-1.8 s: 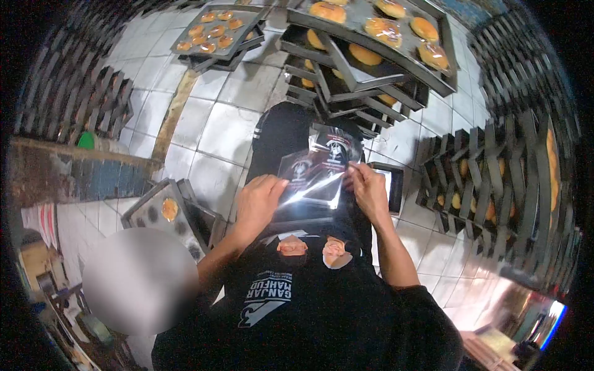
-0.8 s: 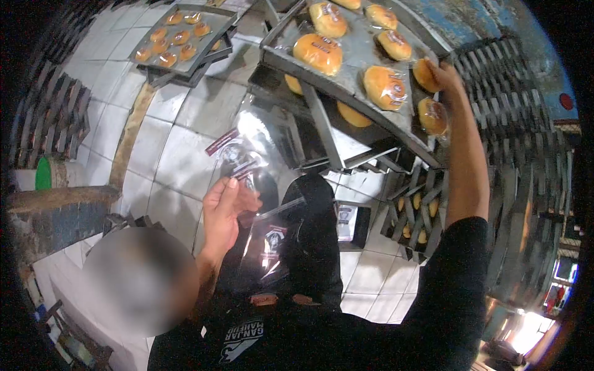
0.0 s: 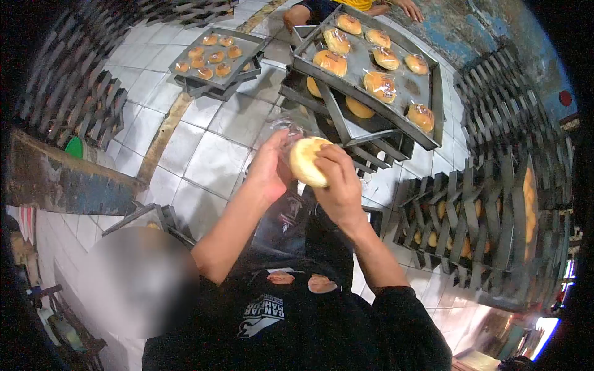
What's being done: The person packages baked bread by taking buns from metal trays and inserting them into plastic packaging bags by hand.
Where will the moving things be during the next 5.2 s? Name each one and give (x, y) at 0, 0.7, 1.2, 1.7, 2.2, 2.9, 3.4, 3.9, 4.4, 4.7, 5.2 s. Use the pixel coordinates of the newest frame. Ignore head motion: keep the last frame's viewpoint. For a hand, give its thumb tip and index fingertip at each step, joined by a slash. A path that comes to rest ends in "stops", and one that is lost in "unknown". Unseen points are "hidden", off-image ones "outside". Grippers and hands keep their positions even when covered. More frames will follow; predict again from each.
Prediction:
golden round bun: (309, 160) (269, 134) (263, 144) (269, 179) (278, 161) (427, 77) hidden hidden hidden hidden hidden
golden round bun: (360, 107) (360, 107) (360, 107) (360, 107) (360, 107) (360, 107) (360, 107) (361, 111) (304, 173) (285, 164) (277, 134)
clear printed plastic bag: (288, 137) (269, 137) (261, 151) (269, 174) (277, 158) (427, 77) hidden hidden hidden hidden hidden
clear printed plastic bag: (286, 219) (286, 219) (286, 219) (286, 219) (286, 219) (286, 219) (309, 206) (276, 163) (286, 142) (282, 140) (274, 134)
left hand: (285, 130)/(299, 134) (250, 129)/(277, 123) (232, 135)/(262, 130) (245, 157)/(261, 154) (247, 141)/(253, 152) (286, 206)/(291, 183) (293, 208)/(297, 214) (253, 168)/(264, 173) (284, 132)/(290, 138) (274, 140)/(295, 142) (260, 132)/(283, 126)
right hand: (314, 172)/(318, 157) (281, 167)/(275, 150) (267, 193)/(278, 194) (290, 177)/(293, 167) (304, 138)/(307, 155) (387, 158)/(402, 141) (355, 199)/(358, 194) (355, 110)/(368, 95) (316, 185)/(320, 169) (299, 184)/(298, 164) (284, 164)/(278, 147)

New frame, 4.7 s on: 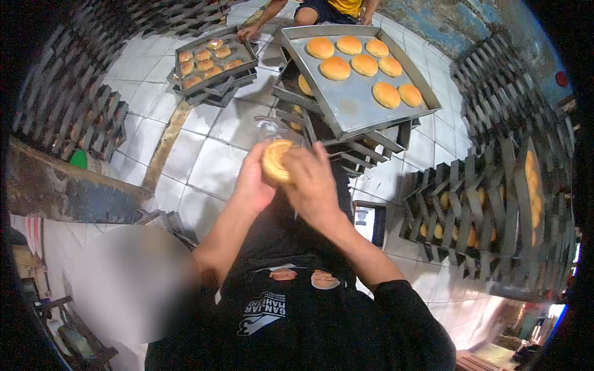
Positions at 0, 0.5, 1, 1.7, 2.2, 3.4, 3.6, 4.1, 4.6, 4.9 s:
golden round bun: (278, 160) (270, 132) (245, 153) (277, 178) (274, 169) (353, 102) stops
clear printed plastic bag: (277, 139) (267, 133) (248, 157) (274, 167) (273, 166) (353, 102) stops
left hand: (266, 138)/(286, 139) (252, 132)/(274, 124) (216, 146)/(246, 137) (238, 145)/(250, 154) (236, 154)/(242, 160) (287, 177)/(288, 164) (289, 173)/(290, 161) (288, 166)/(283, 152) stops
right hand: (292, 178)/(288, 158) (276, 160)/(268, 144) (275, 215)/(281, 204) (295, 141)/(296, 161) (300, 148)/(305, 166) (349, 239)/(351, 242) (362, 232)/(365, 232) (369, 225)/(372, 224) (367, 225)/(368, 223) (365, 224)/(369, 219)

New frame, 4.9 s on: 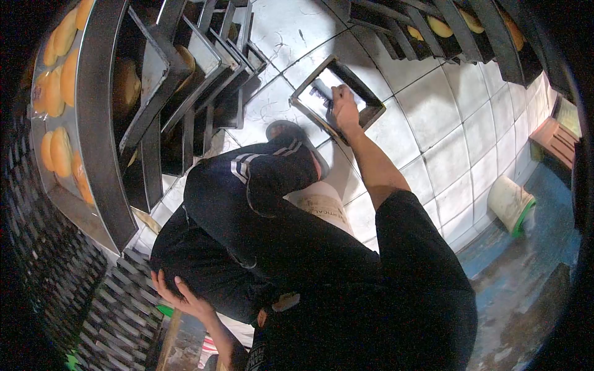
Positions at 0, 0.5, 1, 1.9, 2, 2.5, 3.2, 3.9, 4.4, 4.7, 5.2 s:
golden round bun: (61, 152) (61, 152) (61, 152) (61, 152) (61, 152) (61, 152) (53, 257) (161, 280) (138, 259) (150, 261) (185, 283)
stack of clear plastic bags: (325, 93) (327, 94) (326, 95) (251, 276) (249, 277) (255, 273) stops
clear printed plastic bag: hidden hidden hidden hidden hidden (223, 256) (144, 225) (142, 248) (143, 246) (162, 242) (196, 259)
left hand: (175, 279)/(160, 271) (174, 279)/(161, 271) (174, 282)/(160, 274) (222, 314)/(199, 314) (233, 312)/(218, 311) (211, 327)/(216, 323) (146, 293)/(147, 284) (153, 317)/(146, 300) (138, 311)/(128, 296) (146, 306)/(135, 290) (162, 319)/(158, 309)
right hand: (335, 102)/(333, 91) (328, 110)/(327, 95) (333, 110)/(337, 98) (266, 298)/(252, 280) (263, 307)/(243, 291) (151, 335)/(137, 320) (85, 315)/(58, 278) (188, 318)/(164, 328) (182, 342)/(173, 341) (190, 348)/(193, 348) (187, 341)/(171, 344)

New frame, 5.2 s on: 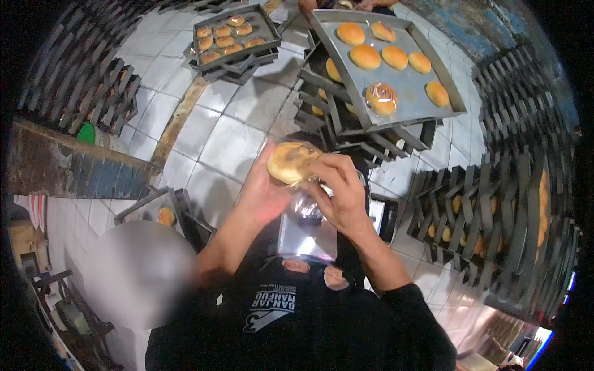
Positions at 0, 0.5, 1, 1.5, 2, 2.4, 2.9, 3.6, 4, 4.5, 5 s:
golden round bun: (292, 162) (299, 161) (330, 156) (417, 87) stops
golden round bun: (365, 57) (365, 57) (365, 57) (365, 57) (365, 57) (364, 55) (310, 157) (290, 129) (295, 127) (294, 160) (290, 160)
clear printed plastic bag: (295, 169) (299, 143) (329, 152) (417, 87) stops
clear printed plastic bag: hidden hidden hidden (320, 209) (291, 140) (282, 136) (289, 121) (289, 127) (295, 136) (294, 156) (291, 159)
left hand: (262, 137)/(290, 135) (273, 122)/(279, 130) (302, 148)/(304, 145) (298, 217)/(307, 206) (288, 162)/(289, 172) (277, 154)/(282, 161) (282, 115)/(289, 119) (275, 119)/(295, 112) (261, 113)/(293, 110) (270, 131)/(288, 133) (261, 157)/(265, 168)
right hand: (310, 175)/(317, 156) (330, 129)/(335, 144) (344, 165)/(353, 146) (344, 213)/(348, 194) (393, 108)/(392, 99) (356, 50)/(373, 43) (324, 168)/(327, 149) (305, 158)/(295, 132) (293, 218)/(290, 213) (314, 146)/(316, 147) (318, 160)/(319, 175)

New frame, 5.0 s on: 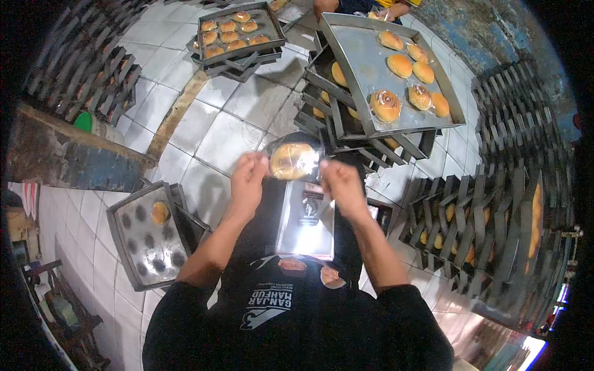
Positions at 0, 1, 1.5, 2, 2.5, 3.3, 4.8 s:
golden round bun: (293, 161) (405, 73) (396, 58) (369, 68) stops
golden round bun: (440, 104) (440, 104) (440, 104) (440, 110) (352, 163) (301, 121) (298, 170)
clear printed plastic bag: (295, 160) (405, 73) (396, 58) (369, 68) stops
clear printed plastic bag: hidden (318, 218) (300, 158) (303, 155) (300, 137) (294, 117) (297, 172)
left hand: (264, 157)/(268, 168) (309, 218)/(312, 211) (293, 167)/(296, 173) (296, 165)/(301, 172) (290, 116)/(295, 119) (279, 117)/(299, 111) (272, 162)/(279, 169)
right hand: (322, 163)/(321, 178) (359, 217)/(359, 200) (385, 66)/(399, 59) (435, 98)/(442, 100) (353, 173)/(364, 148) (307, 157)/(303, 132) (319, 185)/(316, 194)

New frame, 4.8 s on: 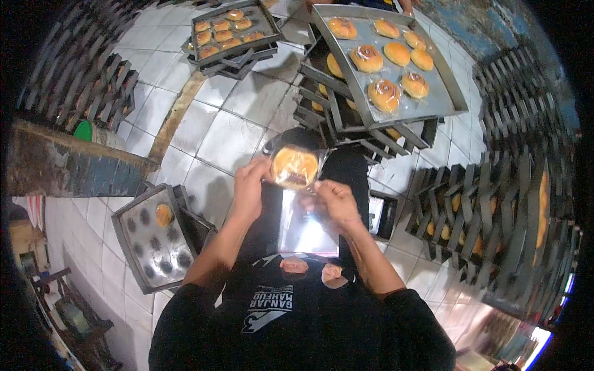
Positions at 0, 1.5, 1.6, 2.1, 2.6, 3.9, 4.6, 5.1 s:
golden round bun: (295, 166) (443, 85) stops
golden round bun: (396, 53) (393, 49) (387, 46) (337, 146) (296, 123) (295, 165) (400, 45) (400, 45)
clear printed plastic bag: (295, 168) (443, 85) stops
clear printed plastic bag: hidden (292, 117) (300, 115) (305, 115) (295, 123) (295, 146) (400, 45) (400, 45)
left hand: (268, 160)/(275, 166) (284, 146)/(292, 151) (282, 138)/(292, 142) (299, 109)/(311, 116) (279, 131)/(298, 123) (265, 121)/(271, 133) (315, 173)/(313, 145) (310, 213)/(312, 214)
right hand: (318, 181)/(315, 190) (387, 46)/(396, 43) (381, 47)/(391, 41) (334, 166)/(340, 149) (303, 163)/(296, 136) (320, 129)/(326, 141) (396, 112)/(409, 100) (379, 212)/(376, 205)

